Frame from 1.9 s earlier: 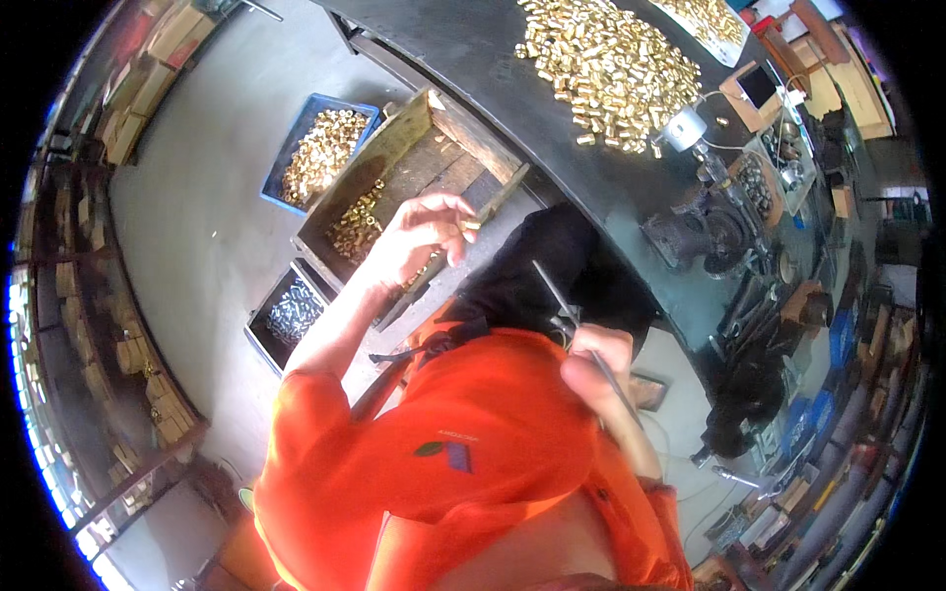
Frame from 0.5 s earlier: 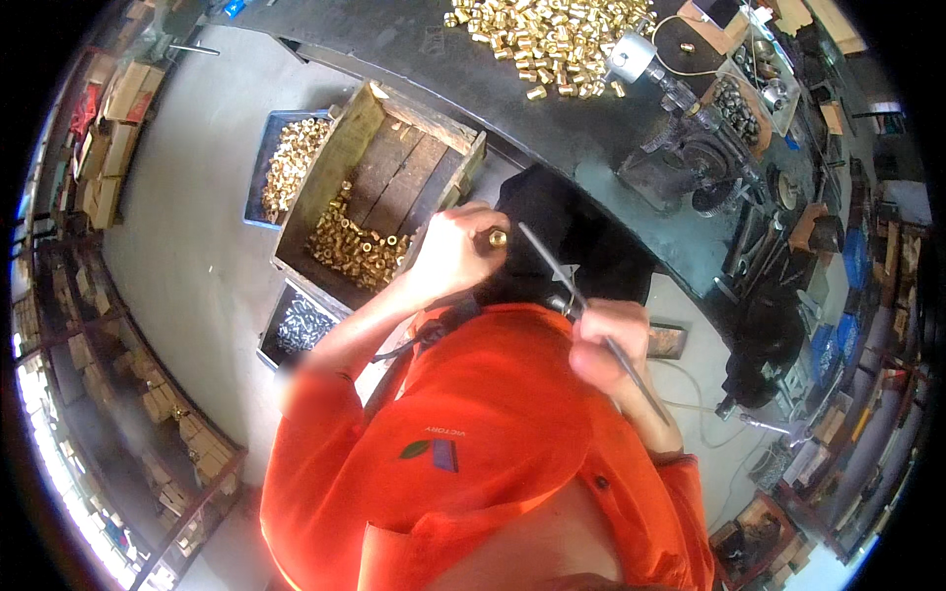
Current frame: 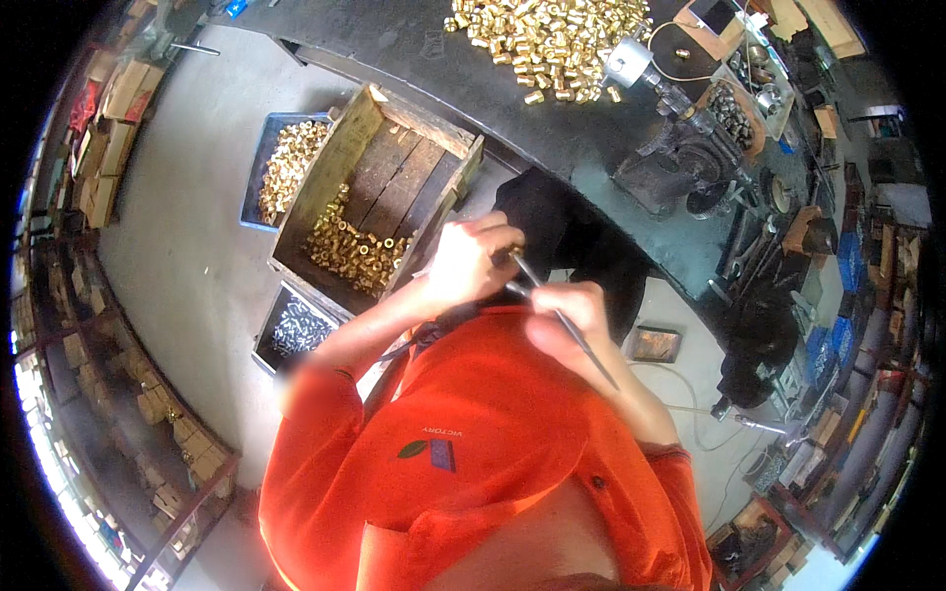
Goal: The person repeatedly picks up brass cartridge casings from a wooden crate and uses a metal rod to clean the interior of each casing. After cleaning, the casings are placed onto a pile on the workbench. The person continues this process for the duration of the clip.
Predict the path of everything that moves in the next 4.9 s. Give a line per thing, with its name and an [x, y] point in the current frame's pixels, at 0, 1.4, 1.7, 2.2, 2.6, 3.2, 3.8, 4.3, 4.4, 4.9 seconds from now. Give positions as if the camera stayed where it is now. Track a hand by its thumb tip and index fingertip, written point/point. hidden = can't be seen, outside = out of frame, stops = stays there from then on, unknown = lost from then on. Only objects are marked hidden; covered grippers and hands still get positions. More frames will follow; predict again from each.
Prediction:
long thin metal rod: [562, 318] [603, 306] [591, 303] [582, 308] [577, 311] [568, 303] [565, 322] [598, 312] [581, 318] [575, 319]
short metal plug tool: [520, 290] [581, 291] [565, 291] [548, 289] [543, 292] [541, 288] [521, 304] [569, 293] [548, 301] [547, 303]
brass casing: hidden hidden hidden [429, 227] [510, 278] [526, 276] [497, 246] [493, 194] [528, 145] hidden
left hand: [509, 259]/[516, 244] [430, 152]/[432, 142] [389, 248]/[393, 231] [421, 219]/[437, 224] [509, 253]/[519, 284] [534, 290]/[541, 277] [495, 253]/[501, 239] [497, 201]/[499, 186] [526, 149]/[524, 141] [447, 133]/[445, 103]
right hand: [531, 326]/[556, 321] [590, 324]/[609, 327] [573, 328]/[599, 326] [553, 335]/[593, 328] [547, 334]/[579, 327] [543, 318]/[566, 314] [534, 342]/[561, 333] [565, 331]/[598, 330] [558, 333]/[587, 332] [562, 334]/[586, 336]

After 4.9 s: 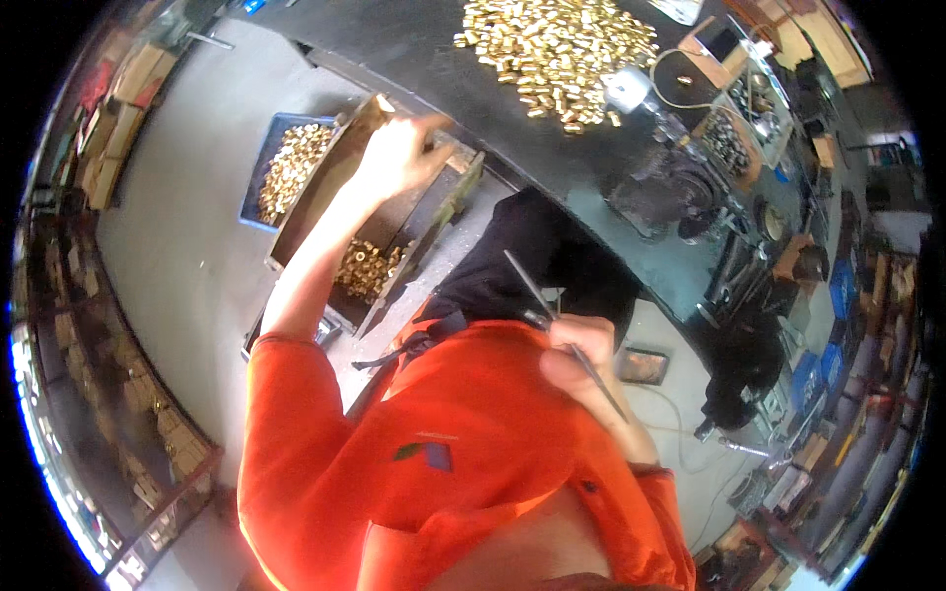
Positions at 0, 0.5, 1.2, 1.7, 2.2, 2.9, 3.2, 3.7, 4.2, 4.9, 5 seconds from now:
long thin metal rod: [565, 335] [560, 333] [552, 339] [556, 327] [550, 327] [573, 328] [559, 347] [542, 322] [565, 342] stops
short metal plug tool: [538, 319] [532, 321] [522, 319] [523, 307] [518, 303] [547, 307] [530, 334] [502, 289] [535, 324] stops
brass casing: hidden hidden hidden [471, 271] [494, 287] [493, 259] [487, 250] [502, 262] [494, 180] hidden hidden
left hand: [453, 147]/[453, 117] [400, 260]/[403, 247] [398, 254]/[400, 238] [460, 258]/[479, 262] [481, 262]/[497, 292] [496, 275]/[502, 262] [481, 258]/[490, 243] [495, 269]/[506, 252] [500, 190]/[497, 177] [410, 160]/[409, 146] [386, 229]/[391, 199]
right hand: [550, 350]/[574, 352] [540, 355]/[569, 351] [526, 358]/[558, 352] [529, 348]/[557, 342] [522, 344]/[551, 338] [544, 343]/[575, 346] [530, 377]/[568, 369] [508, 325]/[538, 321] [541, 358]/[570, 359] stops

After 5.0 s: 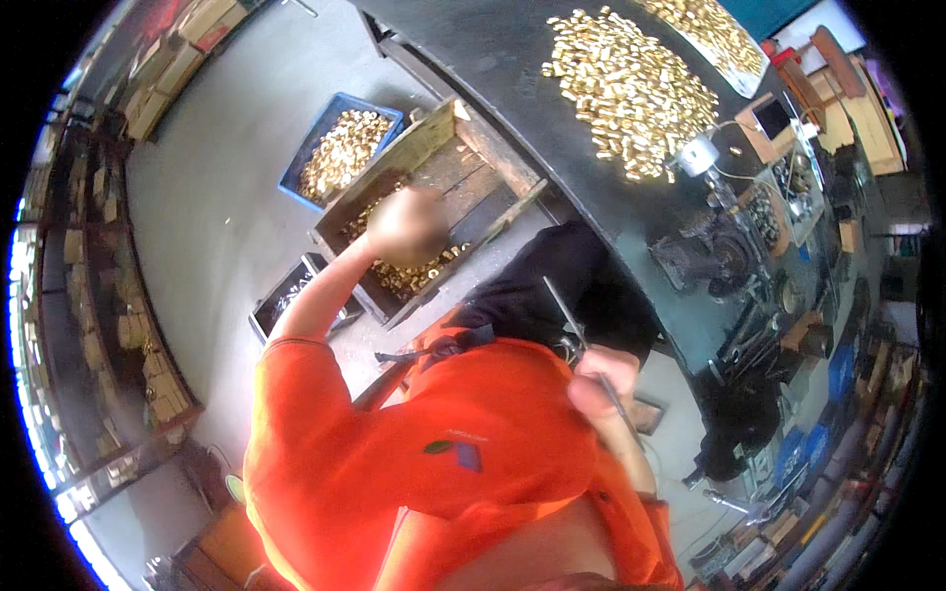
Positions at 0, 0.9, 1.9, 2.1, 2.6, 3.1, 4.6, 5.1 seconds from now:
long thin metal rod: [593, 363] [591, 362] [586, 343] [582, 347] [606, 345] [591, 354] [598, 349] [601, 352]
short metal plug tool: [569, 349] [567, 344] [560, 315] [560, 320] [584, 322] [556, 323] [568, 327] [573, 331]
brass casing: hidden hidden [541, 303] [547, 309] [543, 279] [553, 289] hidden hidden
left hand: [435, 230]/[446, 203] [438, 252]/[433, 250] [537, 309]/[545, 300] [546, 312]/[554, 306] [545, 293]/[553, 284] [544, 294]/[556, 280] [440, 260]/[436, 252] [459, 231]/[458, 226]
right hand: [574, 383]/[599, 382] [568, 383]/[596, 383] [561, 354]/[585, 355] [559, 350]/[582, 352] [577, 357]/[601, 363] [558, 352]/[582, 356] [580, 368]/[598, 371] [583, 369]/[605, 371]

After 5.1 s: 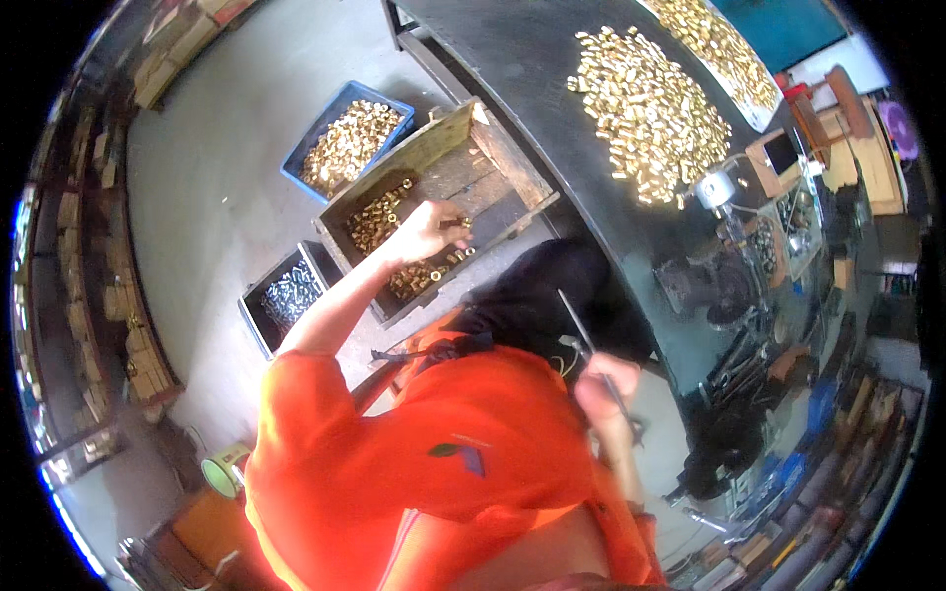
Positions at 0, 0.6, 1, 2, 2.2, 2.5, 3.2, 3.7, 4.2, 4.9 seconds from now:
long thin metal rod: [600, 368] [589, 359] [590, 357] [602, 388] [594, 390] [603, 386] [584, 365] [587, 379] [595, 370] [583, 357]
short metal plug tool: [573, 346] [566, 336] [573, 335] [580, 367] [574, 368] [579, 368] [569, 364] [562, 360] [573, 345] [567, 335]
brass casing: [463, 223] [551, 319] [565, 320] [540, 235] [569, 210] [643, 135] hidden hidden hidden hidden
left hand: [466, 236]/[465, 231] [548, 335]/[560, 318] [563, 325]/[567, 322] [543, 246]/[546, 234] [570, 221]/[571, 210] [653, 155]/[657, 128] [420, 280]/[438, 266] [431, 269]/[436, 261] [555, 303]/[559, 318] [570, 323]/[566, 327]
right hand: [581, 384]/[602, 387] [562, 373]/[589, 373] [561, 366]/[585, 370] [568, 405]/[598, 410] [566, 405]/[597, 412] [574, 399]/[604, 407] [565, 406]/[585, 402] [560, 394]/[586, 398] [565, 383]/[593, 386] [554, 360]/[570, 365]

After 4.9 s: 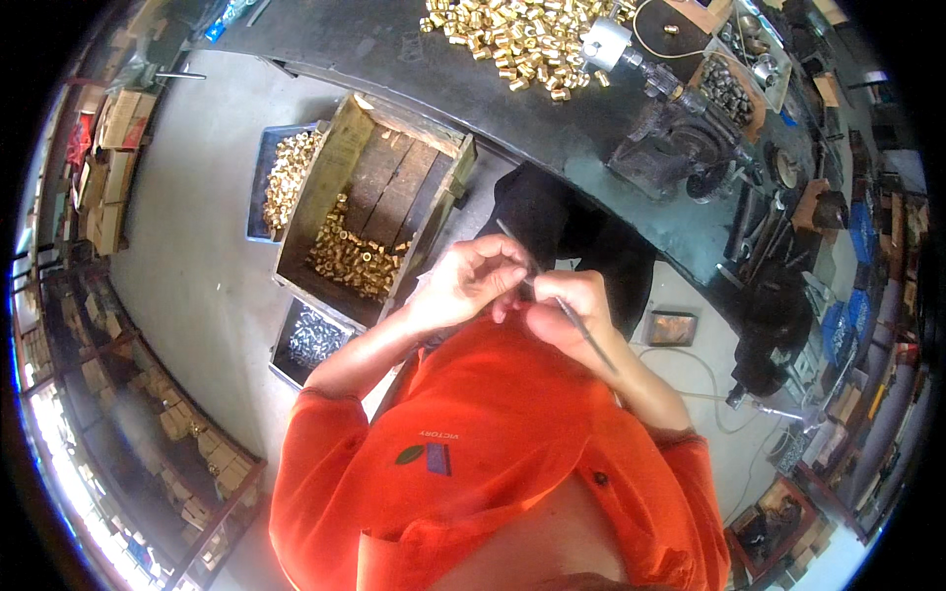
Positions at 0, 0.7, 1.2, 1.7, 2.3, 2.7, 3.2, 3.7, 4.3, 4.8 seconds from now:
long thin metal rod: [556, 297] [570, 325] [575, 307] [586, 310] [564, 308] [568, 312] [570, 313] [559, 308] [545, 302] [575, 310]
short metal plug tool: [529, 281] [531, 311] [544, 289] [558, 291] [536, 297] [538, 304] [541, 299] [522, 290] [514, 286] [543, 291]
brass casing: [519, 275] [489, 236] [498, 205] hidden hidden hidden hidden hidden hidden hidden
brass casing: hidden hidden hidden hidden hidden hidden hidden [488, 276] [499, 280] [488, 254]
left hand: [522, 268]/[524, 273] [483, 247]/[489, 229] [500, 213]/[499, 199] [528, 27]/outside [400, 249]/[405, 237] [403, 246]/[400, 239] [398, 238]/[395, 233] [480, 250]/[495, 275] [501, 270]/[505, 277] [492, 264]/[497, 252]
right hand: [526, 312]/[544, 311] [542, 350]/[575, 340] [544, 324]/[581, 324] [565, 325]/[593, 330] [549, 335]/[577, 330] [542, 342]/[578, 333] [551, 335]/[579, 331] [534, 328]/[561, 321] [526, 324]/[548, 317] [547, 334]/[581, 328]

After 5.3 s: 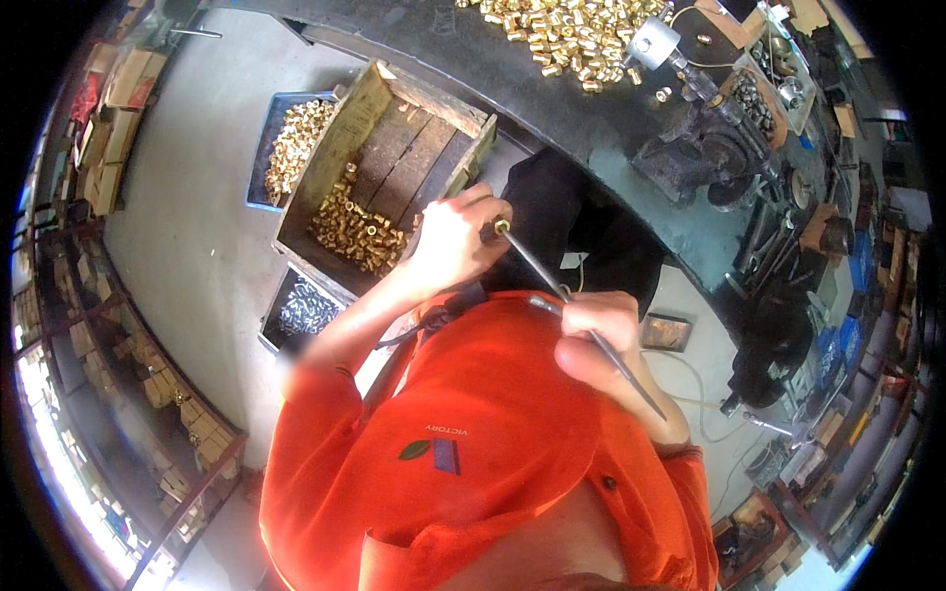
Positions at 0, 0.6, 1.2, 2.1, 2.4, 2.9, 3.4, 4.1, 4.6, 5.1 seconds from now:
long thin metal rod: [582, 321] [627, 303] [610, 312] [593, 310] [583, 302] [583, 300] [613, 297] [584, 293] [606, 308] [590, 302]
short metal plug tool: [545, 306] [599, 284] [581, 294] [562, 291] [545, 278] [553, 279] [581, 273] [546, 268] [576, 285] [564, 291]
brass casing: [501, 226] [544, 165] [641, 99] stops
brass casing: hidden hidden hidden [411, 184] [498, 254] [542, 272] [512, 221] [525, 214] [617, 87] hidden
left hand: [500, 235]/[506, 221] [542, 171]/[546, 160] [498, 113]/[496, 94] [421, 195]/[423, 182] [505, 276]/[504, 254] [537, 284]/[549, 268] [519, 235]/[526, 221] [518, 223]/[525, 207] [605, 78]/[602, 60] [415, 224]/[425, 203]
right hand: [559, 347]/[591, 341] [595, 324]/[621, 328] [595, 330]/[607, 333] [561, 335]/[598, 331] [550, 327]/[585, 317] [558, 315]/[584, 309] [578, 318]/[614, 319] [551, 305]/[588, 304] [586, 319]/[607, 325] [569, 327]/[596, 324]

